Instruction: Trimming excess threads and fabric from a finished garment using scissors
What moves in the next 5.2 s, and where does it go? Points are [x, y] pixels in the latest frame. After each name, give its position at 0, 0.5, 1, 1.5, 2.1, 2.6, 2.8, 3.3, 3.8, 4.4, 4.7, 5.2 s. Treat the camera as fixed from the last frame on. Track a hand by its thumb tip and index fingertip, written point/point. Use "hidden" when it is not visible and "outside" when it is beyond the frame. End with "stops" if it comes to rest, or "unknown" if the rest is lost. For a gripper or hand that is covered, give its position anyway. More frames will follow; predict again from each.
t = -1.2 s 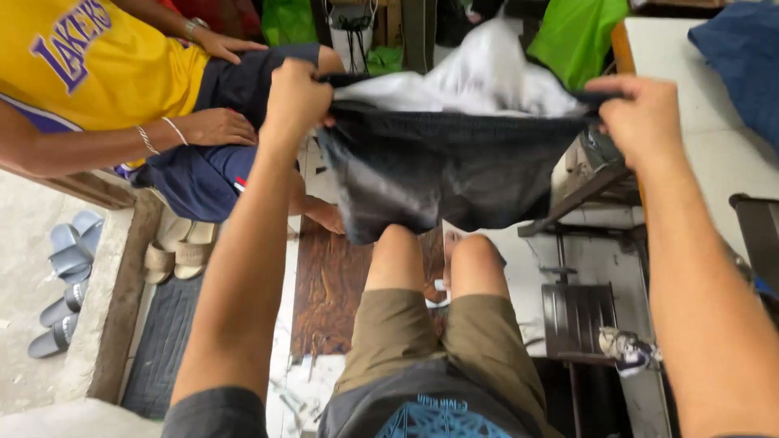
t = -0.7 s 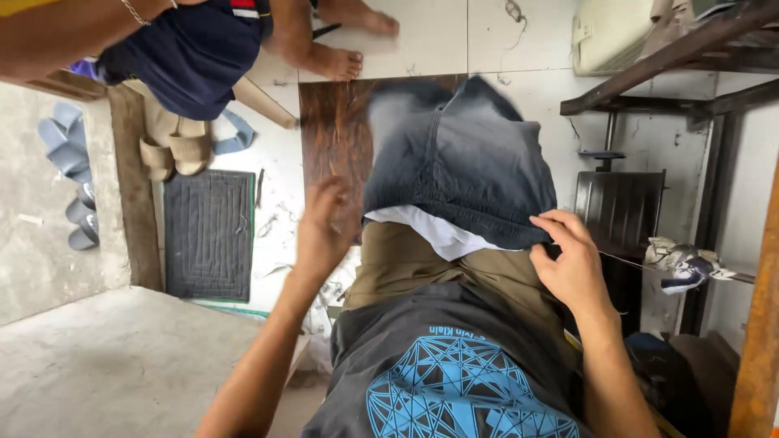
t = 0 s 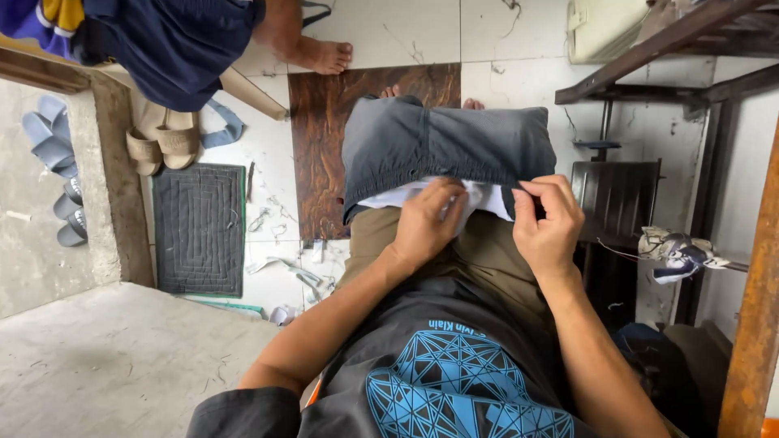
dark grey shorts with white lining: [444, 148] [448, 148] [451, 149] [467, 146] [447, 125] [452, 150] [457, 137] [444, 125] [408, 173] [399, 165] [393, 168] [391, 178]
left hand: [465, 192]/[465, 189] [415, 204]/[417, 199] [362, 176]/[361, 162] [363, 171]/[363, 152] [292, 132]/[285, 105] [337, 192]/[335, 184] [359, 181]/[351, 170] [263, 161]/[281, 135] [318, 238]/[319, 217] [370, 253]/[367, 242] [347, 242]/[344, 238] [334, 234]/[337, 237]
right hand: [516, 186]/[518, 188] [522, 223]/[542, 201] [569, 199]/[559, 187] [622, 150]/[620, 134] [642, 138]/[632, 118] [541, 186]/[561, 168] [544, 156]/[559, 140] [661, 153]/[649, 106] [567, 218]/[561, 183] [385, 234]/[368, 209] stops

